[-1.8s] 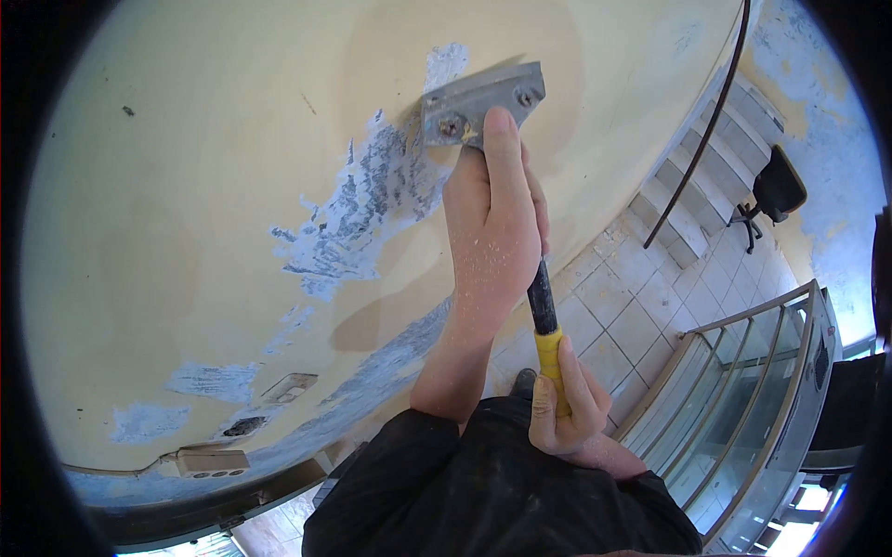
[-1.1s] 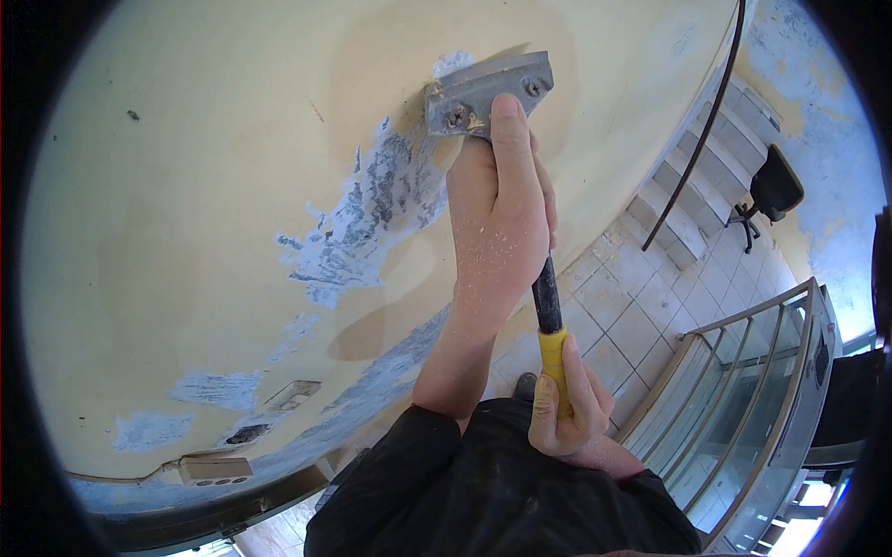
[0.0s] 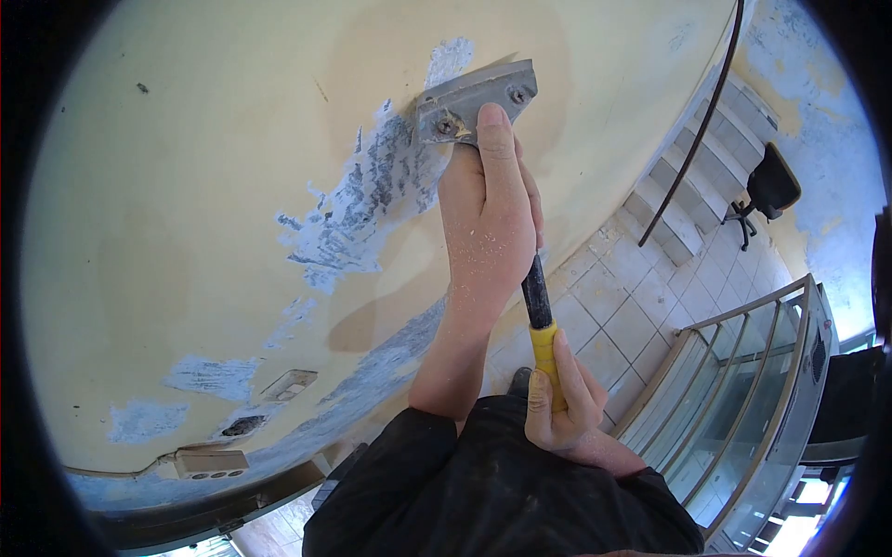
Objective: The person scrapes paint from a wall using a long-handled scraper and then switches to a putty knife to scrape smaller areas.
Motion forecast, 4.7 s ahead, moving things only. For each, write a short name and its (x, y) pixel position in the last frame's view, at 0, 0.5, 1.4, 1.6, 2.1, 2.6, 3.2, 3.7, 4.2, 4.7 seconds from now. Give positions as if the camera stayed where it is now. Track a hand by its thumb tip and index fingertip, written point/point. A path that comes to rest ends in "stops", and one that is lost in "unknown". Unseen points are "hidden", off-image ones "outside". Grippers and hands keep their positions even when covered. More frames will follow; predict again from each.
long-handled scraper with yellow and black grip: (531, 263) (548, 238) (527, 254) (520, 274) (521, 274) (525, 260) (516, 272) (516, 275) (519, 280) (554, 244)
left hand: (492, 108)/(531, 170) (514, 63)/(545, 136) (483, 95)/(521, 168) (470, 128)/(505, 193) (479, 123)/(512, 195) (477, 90)/(516, 160) (466, 125)/(507, 195) (482, 170)/(509, 221) (504, 210)/(511, 232) (541, 290)/(536, 279)
right hand: (539, 370)/(561, 328) (556, 352)/(583, 306) (537, 365)/(560, 323) (532, 373)/(551, 334) (535, 373)/(553, 335) (532, 367)/(554, 325) (534, 369)/(554, 331) (541, 370)/(557, 332) (535, 367)/(547, 331) (567, 323)/(594, 296)

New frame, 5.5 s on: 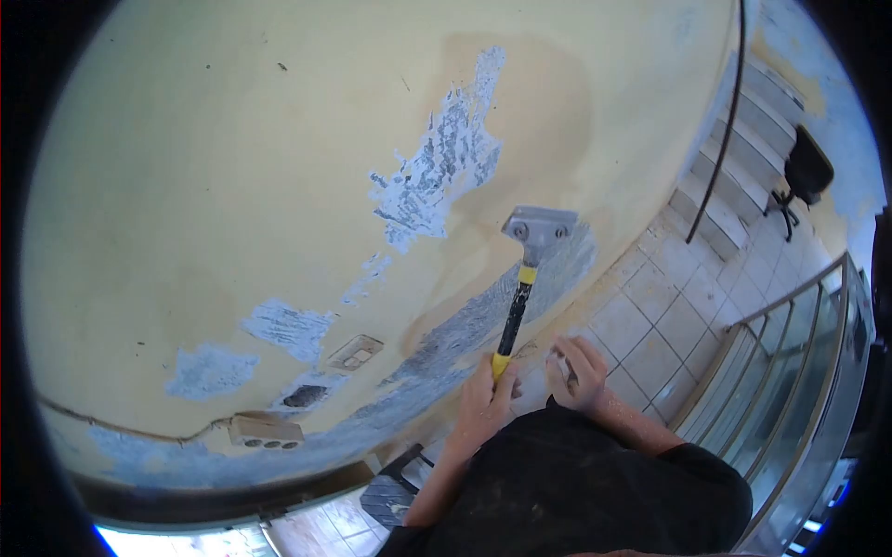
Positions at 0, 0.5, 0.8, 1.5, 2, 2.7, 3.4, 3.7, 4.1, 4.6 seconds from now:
long-handled scraper with yellow and black grip: (521, 298) (481, 352) (481, 330) (486, 284) (476, 281) (474, 272) (485, 273) (509, 256) (490, 276) (517, 250)
left hand: (516, 366)/(510, 367) (463, 423)/(450, 417) (474, 407)/(458, 402) (481, 395)/(457, 370) (455, 383)/(438, 361) (443, 360)/(430, 341) (465, 377)/(451, 356) (488, 354)/(472, 333) (473, 386)/(459, 357) (504, 352)/(486, 328)
right hand: (553, 364)/(557, 334) (501, 325)/(515, 297) (486, 286)/(496, 251) (495, 250)/(501, 194) (491, 249)/(498, 195) (498, 243)/(505, 191) (489, 225)/(505, 191) (514, 199)/(528, 172) (492, 224)/(506, 189) (521, 202)/(535, 170)

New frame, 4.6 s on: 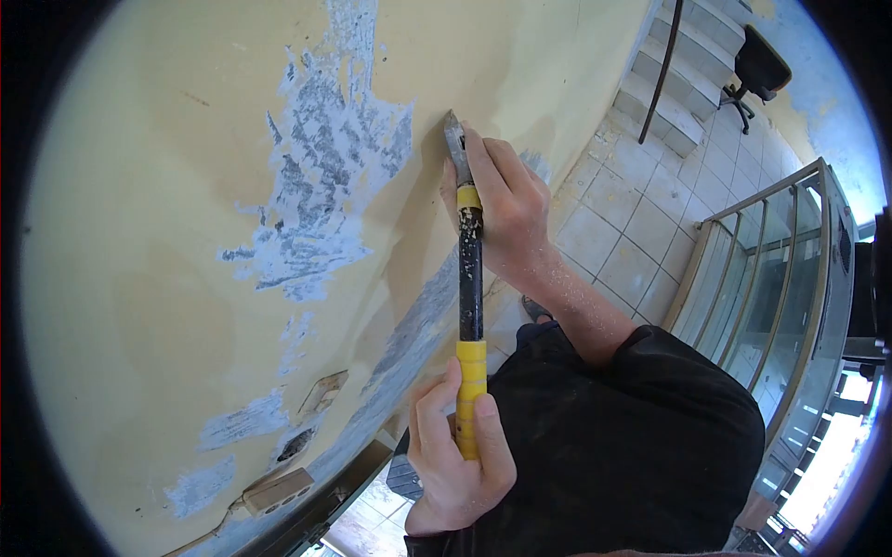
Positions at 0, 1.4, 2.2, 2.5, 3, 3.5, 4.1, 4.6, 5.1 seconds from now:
long-handled scraper with yellow and black grip: (470, 260) (458, 300) (452, 317) (465, 302) (464, 291) (495, 332) (447, 349) (463, 346) (455, 347)
left hand: (486, 401)/(456, 376) (494, 440)/(454, 412) (499, 454)/(458, 422) (510, 448)/(471, 411) (497, 431)/(457, 399) (449, 439)/(490, 412) (490, 491)/(469, 459) (548, 511)/(545, 497) (550, 537)/(534, 516)
right hand: (458, 177)/(470, 130) (429, 198)/(435, 160) (431, 197)/(435, 157) (436, 190)/(436, 153) (437, 185)/(439, 140) (472, 278)/(530, 233) (419, 234)/(428, 195) (430, 229)/(436, 196) (428, 224)/(436, 190)

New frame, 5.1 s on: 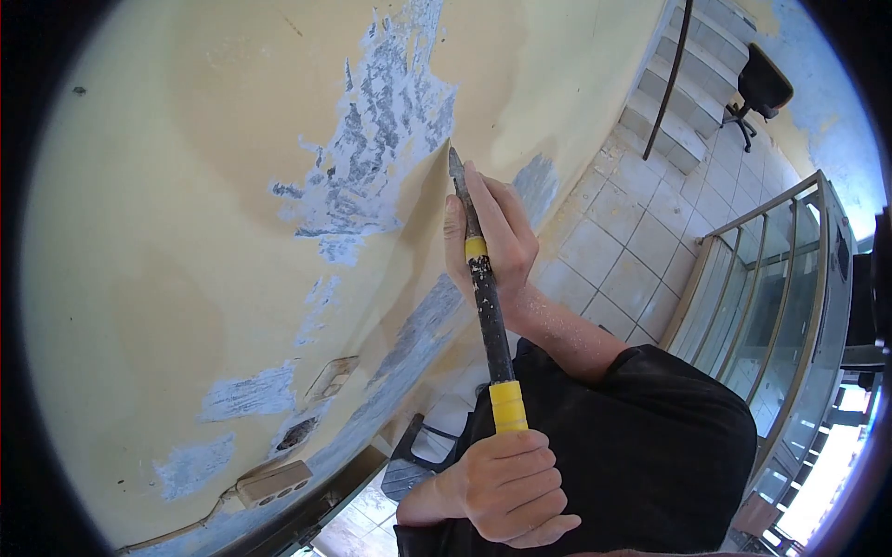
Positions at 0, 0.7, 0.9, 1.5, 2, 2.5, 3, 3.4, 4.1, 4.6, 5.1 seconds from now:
long-handled scraper with yellow and black grip: (488, 309) (497, 302) (494, 302) (508, 286) (511, 285) (513, 281) (521, 272) (517, 283) (505, 307) (513, 296) (521, 278)
left hand: (577, 512)/(558, 494) (569, 484)/(551, 478) (576, 473)/(559, 472) (585, 440)/(565, 441) (583, 436)/(562, 438) (575, 432)/(557, 435) (577, 427)/(559, 432) (580, 444)/(561, 447) (572, 459)/(554, 466) (572, 450)/(548, 459) (578, 423)/(558, 436)
right hand: (460, 200)/(472, 167) (469, 186)/(481, 157) (460, 192)/(472, 163) (468, 182)/(480, 155) (472, 177)/(482, 150) (476, 170)/(486, 145) (485, 168)/(496, 142) (482, 171)/(492, 146) (463, 181)/(472, 155) (473, 171)/(484, 146) (479, 166)/(489, 144)

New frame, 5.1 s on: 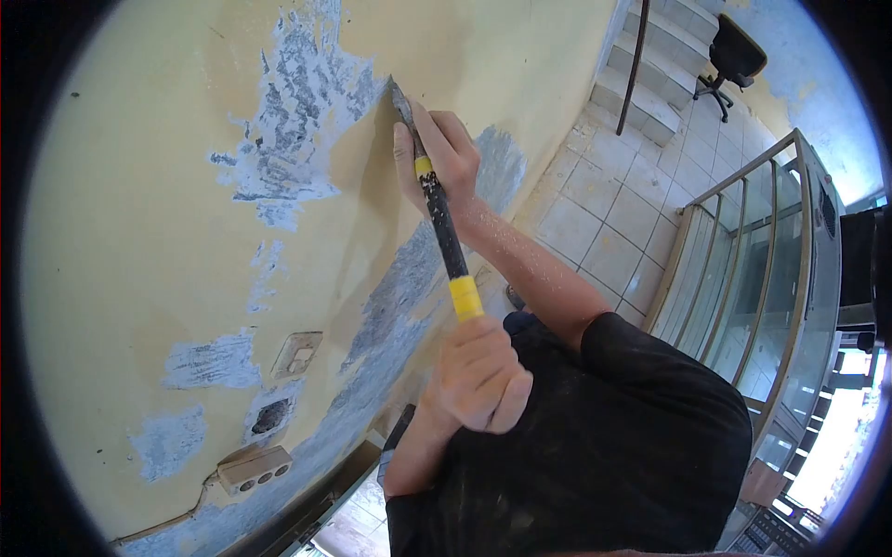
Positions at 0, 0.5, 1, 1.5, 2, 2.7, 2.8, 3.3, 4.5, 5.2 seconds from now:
long-handled scraper with yellow and black grip: (442, 221) (447, 209) (524, 205) (540, 237) (540, 307) (532, 312) (532, 311) (533, 308) (565, 321) (548, 299)
metal putty knife: hidden hidden hidden (474, 286) (474, 286) (474, 286) (474, 286) (475, 285) (543, 271) (541, 286)
left hand: (520, 372)/(502, 389) (523, 359)/(504, 373) (533, 235)/(511, 234) (526, 263)/(521, 261) (508, 309)/(505, 316) (481, 291)/(478, 292) (477, 292)/(475, 293) (474, 292)/(472, 289) (523, 282)/(523, 298) (535, 313)/(527, 322)
right hand: (405, 129)/(409, 106) (415, 124)/(422, 101) (514, 180)/(521, 166) (559, 228)/(583, 215) (534, 306)/(531, 307) (526, 314)/(526, 315) (527, 314)/(527, 315) (528, 312)/(529, 313) (559, 325)/(558, 325) (548, 275)/(536, 282)

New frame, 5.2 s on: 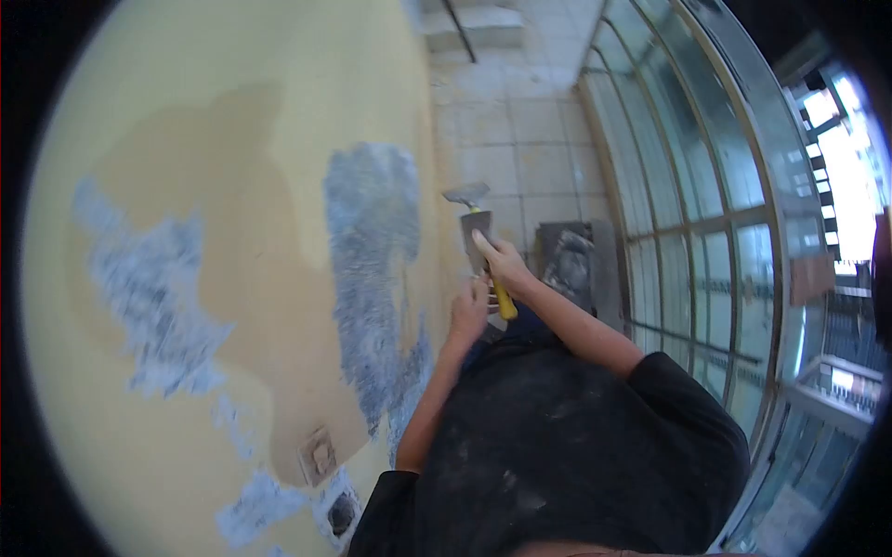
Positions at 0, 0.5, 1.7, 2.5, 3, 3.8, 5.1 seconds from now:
long-handled scraper with yellow and black grip: (491, 258) (571, 256) hidden hidden hidden hidden hidden
metal putty knife: (481, 248) (480, 280) (410, 225) (293, 315) (282, 320) stops
left hand: (487, 279)/(488, 290) (488, 285)/(482, 303) (437, 250)/(422, 253) (213, 376)/(235, 368) (199, 381)/(219, 369) (203, 382)/(220, 374) (204, 373)/(230, 373)
right hand: (474, 238)/(471, 250) (566, 260)/(573, 263) (411, 238)/(420, 249) (306, 340)/(280, 322) (290, 363)/(260, 327) (291, 363)/(278, 351) (294, 361)/(272, 347)

